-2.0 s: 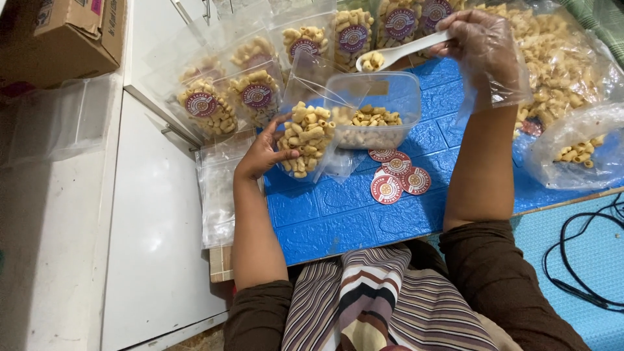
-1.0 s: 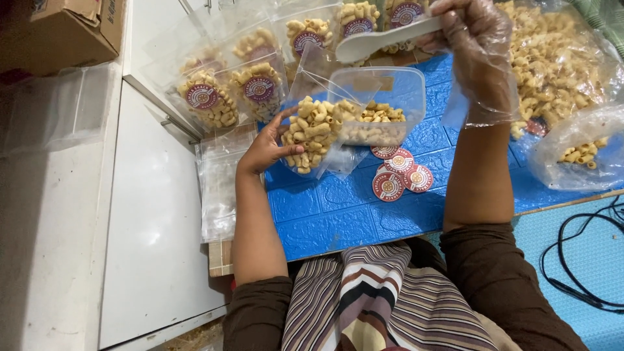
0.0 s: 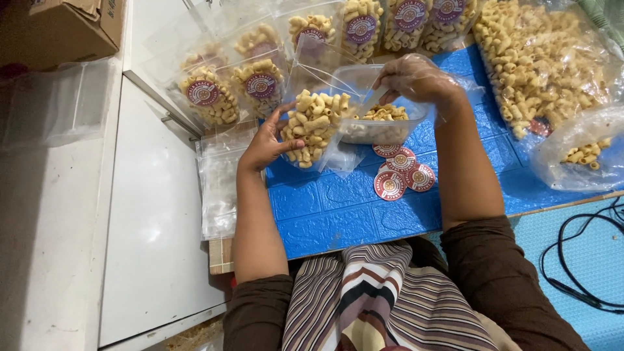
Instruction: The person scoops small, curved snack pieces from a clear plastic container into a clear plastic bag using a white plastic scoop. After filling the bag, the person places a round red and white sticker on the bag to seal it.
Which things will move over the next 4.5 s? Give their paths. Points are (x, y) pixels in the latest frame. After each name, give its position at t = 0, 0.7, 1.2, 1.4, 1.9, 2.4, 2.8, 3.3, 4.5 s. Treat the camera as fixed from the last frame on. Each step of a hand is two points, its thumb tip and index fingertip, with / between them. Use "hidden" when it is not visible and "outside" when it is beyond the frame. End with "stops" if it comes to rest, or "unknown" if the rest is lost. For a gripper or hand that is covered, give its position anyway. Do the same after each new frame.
white plastic scoop: (372, 98) (389, 82) (415, 42) (402, 46) (363, 51) (402, 78) (374, 98) (377, 92) (390, 48)
right hand: (382, 81)/(375, 91) (422, 54)/(411, 60) (469, 9)/(460, 10) (456, 11)/(445, 12) (410, 23)/(396, 26) (429, 43)/(419, 50) (386, 80)/(380, 86) (395, 69)/(388, 75) (441, 20)/(430, 21)

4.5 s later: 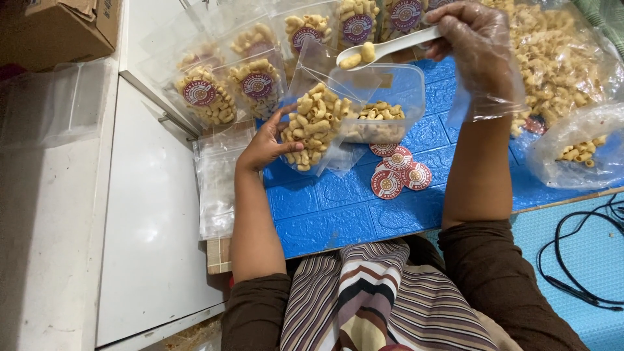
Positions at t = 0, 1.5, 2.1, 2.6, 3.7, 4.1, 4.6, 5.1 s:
clear zip pouch of snacks: (313, 119) (310, 114) (311, 116) (313, 115) (282, 85) (277, 83) (294, 85) (313, 92)
white plastic scoop: (386, 48) (373, 95) (400, 48) (385, 45) (390, 92) (453, 64) stops
clear plastic container: (378, 103) (378, 103) (378, 103) (378, 103) (378, 103) (378, 101) (420, 79) (430, 78)
left hand: (304, 146)/(299, 105) (300, 141)/(292, 103) (301, 144)/(294, 104) (303, 144)/(296, 104) (296, 120)/(284, 93) (290, 115)/(268, 89) (308, 114)/(287, 92) (316, 120)/(303, 99)
right hand: (437, 20)/(426, 20) (393, 66)/(388, 74) (447, 26)/(436, 30) (440, 19)/(428, 19) (406, 63)/(414, 36) (420, 77)/(410, 56) (462, 44)/(477, 31) (372, 57)/(380, 3)

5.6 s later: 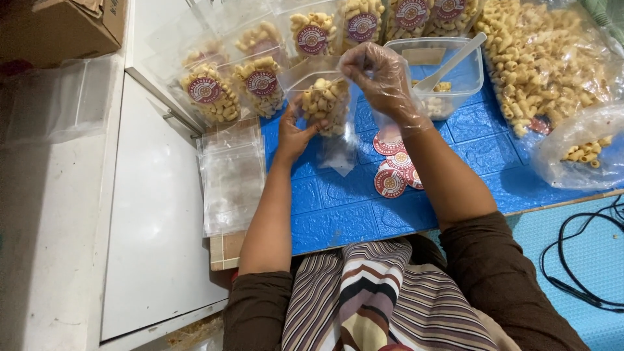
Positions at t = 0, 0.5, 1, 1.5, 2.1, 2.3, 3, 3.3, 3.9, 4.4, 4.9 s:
clear zip pouch of snacks: (323, 100) (325, 100) (309, 93) (331, 96) (351, 73) stops
left hand: (328, 122)/(311, 93) (329, 123)/(310, 97) (317, 117)/(295, 94) (326, 116)/(313, 94) (348, 92)/(336, 68) (350, 94)/(337, 68) (337, 128)/(321, 96) (343, 166)/(339, 129) (347, 164)/(346, 132) (348, 163)/(349, 133) (347, 164)/(351, 135)
right hand: (339, 67)/(346, 69) (360, 62)/(367, 34) (373, 130)/(372, 117) (371, 120)/(377, 94) (377, 119)/(380, 104) (377, 120)/(380, 104) (385, 141)/(380, 116) (386, 152)/(383, 126) (389, 131)/(389, 131) (388, 135)/(390, 136) (390, 137)/(391, 137)

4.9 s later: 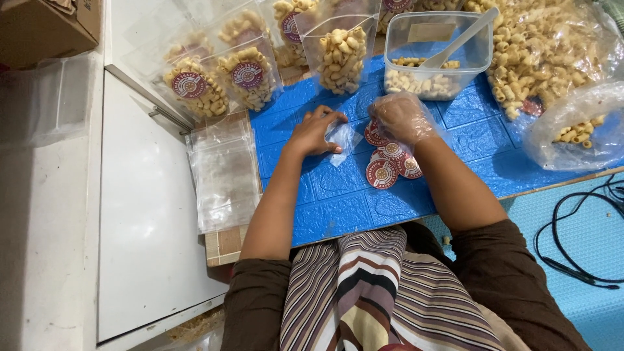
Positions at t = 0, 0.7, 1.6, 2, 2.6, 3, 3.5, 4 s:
round red and white sticker: (377, 132) (372, 103) (355, 97) (351, 102) (347, 107) (344, 113) (346, 128) (351, 99)
small clear plastic sachet: (341, 140) (336, 138) (333, 132) (332, 132) (332, 134) (327, 135) (317, 124) (319, 122)
left hand: (340, 151)/(344, 121) (340, 151)/(337, 128) (329, 118)/(331, 103) (329, 118)/(330, 103) (332, 118)/(331, 103) (323, 112)/(324, 102) (306, 105)/(309, 98) (308, 105)/(312, 102)
right hand: (384, 122)/(384, 122) (369, 100)/(367, 93) (357, 93)/(354, 90) (353, 97)/(350, 94) (349, 103)/(346, 100) (344, 111)/(342, 107) (348, 125)/(345, 124) (351, 98)/(352, 90)

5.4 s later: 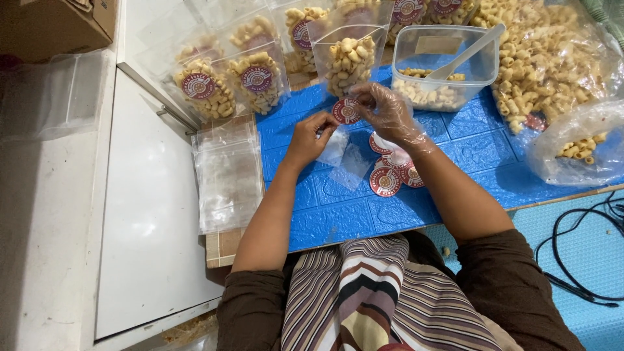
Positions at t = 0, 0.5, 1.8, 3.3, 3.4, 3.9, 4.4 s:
round red and white sticker: (347, 111) (350, 109) (349, 118) (341, 114) (340, 114) (336, 110) (335, 112)
small clear plastic sachet: (333, 146) (333, 146) (333, 146) (332, 136) stops
left hand: (335, 128)/(339, 126) (334, 129)/(338, 127) (334, 128)/(339, 125) (332, 117)/(329, 102) (332, 116)/(328, 101) (328, 113)/(324, 94) (329, 114)/(325, 94)
right hand: (354, 108)/(351, 90) (357, 105)/(357, 90) (354, 115)/(353, 103) (353, 105)/(350, 92) stops

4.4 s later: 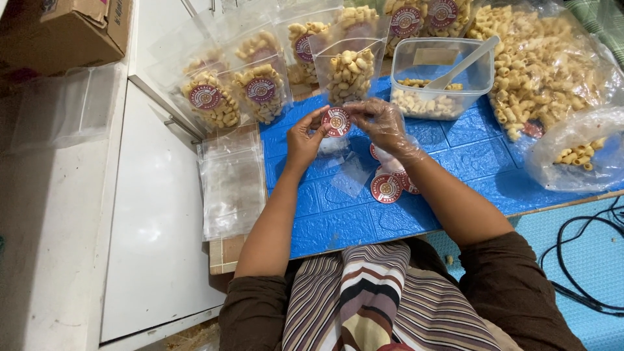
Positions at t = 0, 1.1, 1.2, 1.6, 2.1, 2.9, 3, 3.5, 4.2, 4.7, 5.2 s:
round red and white sticker: (335, 122) (340, 126) (340, 128) (338, 123) (335, 123) (332, 128) (331, 128) (327, 132) (333, 130) (329, 132) (328, 133)
left hand: (330, 125)/(326, 105) (336, 128)/(335, 110) (338, 128)/(336, 111) (330, 125)/(332, 109) (328, 124)/(328, 107) (329, 125)/(328, 109) (328, 124)/(328, 108) (332, 128)/(332, 112) (337, 135)/(333, 111) stops
right hand: (349, 117)/(347, 106) (347, 124)/(349, 123) (349, 124)/(351, 124) (349, 121)/(351, 125) (350, 120)/(341, 109) (348, 122)/(340, 112) (348, 123)/(343, 114) (341, 129)/(336, 117) (345, 129)/(340, 124) (341, 131)/(335, 125) (341, 134)/(337, 127)

